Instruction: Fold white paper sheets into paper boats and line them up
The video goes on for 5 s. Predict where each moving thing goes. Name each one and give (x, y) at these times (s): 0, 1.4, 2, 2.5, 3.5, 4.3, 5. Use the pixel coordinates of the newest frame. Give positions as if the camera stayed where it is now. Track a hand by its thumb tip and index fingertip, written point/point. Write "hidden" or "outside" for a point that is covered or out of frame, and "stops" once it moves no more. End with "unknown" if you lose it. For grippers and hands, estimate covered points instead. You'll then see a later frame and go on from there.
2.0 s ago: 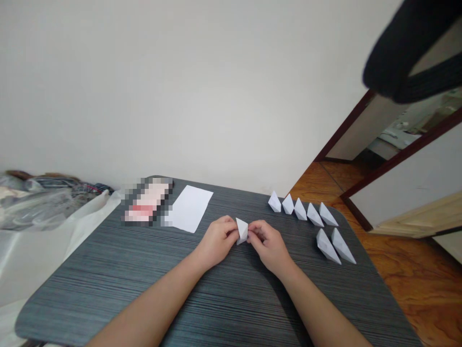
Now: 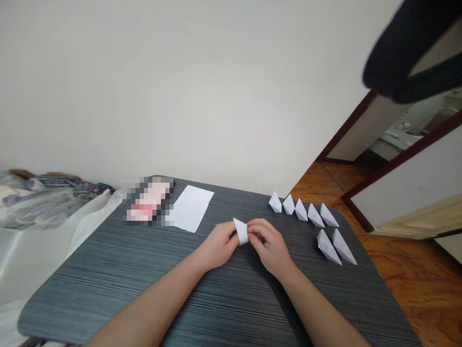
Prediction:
white paper boat: (241, 231) (245, 233) (256, 220) (314, 238) (315, 243) (311, 241) (311, 241)
left hand: (243, 233)/(246, 240) (239, 230)/(246, 233) (239, 226)/(236, 228) (238, 231)/(236, 233) (234, 225)/(234, 226) (199, 209)/(197, 211) (199, 205)/(195, 209)
right hand: (252, 234)/(246, 235) (257, 234)/(249, 224) (269, 230)/(264, 229) (327, 258)/(324, 256) (322, 265)/(319, 258) (247, 235)/(241, 227) (249, 236)/(243, 231)

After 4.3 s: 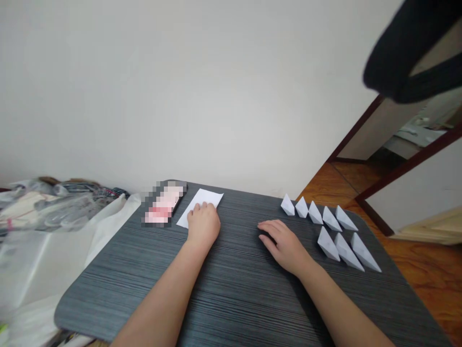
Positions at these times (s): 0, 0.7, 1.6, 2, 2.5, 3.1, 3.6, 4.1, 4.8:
white paper sheet: (201, 204) (202, 204) (238, 196) (265, 224) (264, 238) (263, 232) (265, 230) (266, 230) (265, 250)
left hand: (214, 210)/(212, 213) (214, 207)/(210, 211) (225, 204)/(224, 203) (248, 219)/(247, 218) (248, 222)/(252, 221) (254, 223)/(252, 214) (254, 223)/(255, 228) (254, 223)/(255, 228) (259, 236)/(254, 246)
right hand: (264, 237)/(257, 229) (266, 238)/(259, 232) (273, 233)/(267, 221) (278, 226)/(273, 221) (282, 231)/(274, 228) (276, 230)/(273, 217) (277, 227)/(275, 216) (277, 227)/(275, 216) (266, 235)/(261, 235)

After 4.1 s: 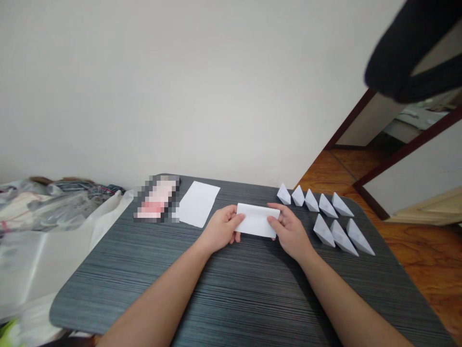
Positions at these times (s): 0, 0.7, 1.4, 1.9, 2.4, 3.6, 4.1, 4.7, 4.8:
white paper sheet: (258, 221) (257, 241) (260, 250) (260, 248) (264, 232) (255, 229) (251, 225) (250, 223) (247, 219)
left hand: (245, 214)/(247, 219) (250, 228)/(245, 237) (252, 232)/(246, 240) (252, 231)/(247, 240) (253, 224)/(251, 230) (247, 218)/(246, 228) (244, 214)/(241, 224) (241, 213)/(240, 221) (239, 212)/(239, 220)
right hand: (269, 218)/(268, 206) (258, 226)/(253, 226) (255, 228)/(252, 230) (258, 227)/(254, 229) (272, 213)/(268, 220) (267, 218)/(267, 228) (264, 220)/(265, 233) (259, 226)/(259, 234) (258, 228)/(258, 236)

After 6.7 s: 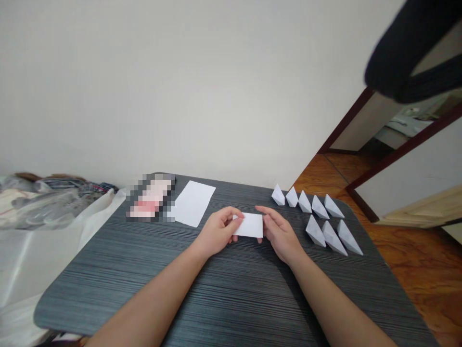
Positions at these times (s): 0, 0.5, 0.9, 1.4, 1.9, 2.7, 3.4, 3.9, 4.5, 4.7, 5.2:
white paper sheet: (249, 226) (245, 224) (245, 223) (245, 223) (245, 224) (242, 228) (242, 230) (241, 242) (245, 232) (245, 232) (249, 226)
left hand: (242, 220)/(244, 219) (239, 218)/(241, 211) (238, 218)/(240, 216) (238, 218)/(240, 216) (239, 218)/(242, 218) (241, 217)/(243, 225) (242, 218)/(245, 225) (246, 226)/(248, 234) (242, 221)/(243, 231) (241, 219)/(241, 232) (240, 217)/(244, 227)
right hand: (263, 218)/(256, 211) (255, 224)/(252, 213) (255, 224)/(252, 213) (255, 223)/(252, 213) (254, 224)/(251, 225) (260, 221)/(252, 228) (253, 229)/(253, 236) (251, 232)/(250, 238) (256, 225)/(255, 232) (258, 224)/(256, 231) (261, 221)/(260, 227)

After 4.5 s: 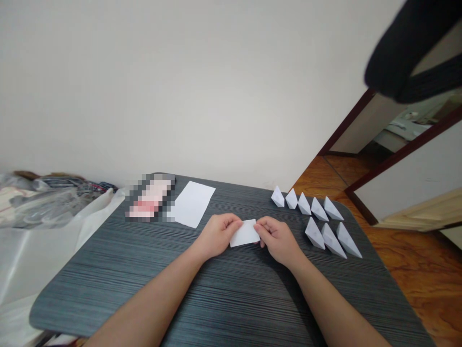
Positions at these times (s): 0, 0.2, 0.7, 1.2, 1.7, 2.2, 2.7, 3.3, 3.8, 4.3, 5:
left hand: (242, 222)/(243, 233) (240, 221)/(240, 233) (240, 218)/(243, 229) (242, 217)/(243, 221) (241, 220)/(243, 225) (249, 234)/(249, 232) (245, 225)/(245, 228) (244, 225)/(245, 229) (245, 226)/(246, 229) (247, 227)/(248, 231) (247, 232)/(247, 223)
right hand: (255, 227)/(254, 234) (257, 226)/(256, 232) (261, 223)/(259, 228) (258, 224)/(256, 230) (256, 232)/(252, 221) (254, 229)/(253, 226) (258, 227)/(254, 231) (257, 225)/(256, 236) stops

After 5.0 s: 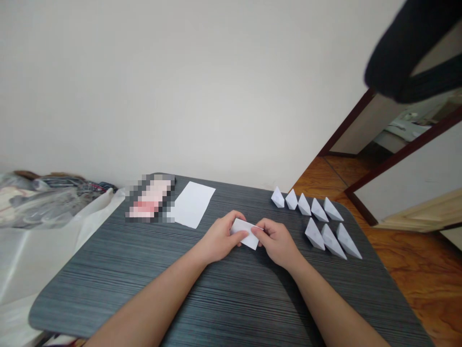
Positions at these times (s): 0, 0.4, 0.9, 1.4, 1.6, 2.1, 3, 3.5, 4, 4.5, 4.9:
left hand: (246, 233)/(246, 224) (246, 233)/(247, 224) (245, 233)/(246, 224) (242, 229)/(241, 220) (242, 229)/(242, 221) (244, 230)/(243, 218) (246, 229)/(248, 237) (246, 228)/(247, 237) (246, 229)/(248, 240) (246, 227)/(248, 236) (245, 225)/(247, 233)
right hand: (253, 230)/(255, 238) (256, 228)/(258, 237) (254, 231)/(256, 241) (264, 220)/(259, 226) (259, 228)/(256, 227) (260, 225)/(258, 233) (258, 227)/(252, 227) (256, 230)/(249, 228) stops

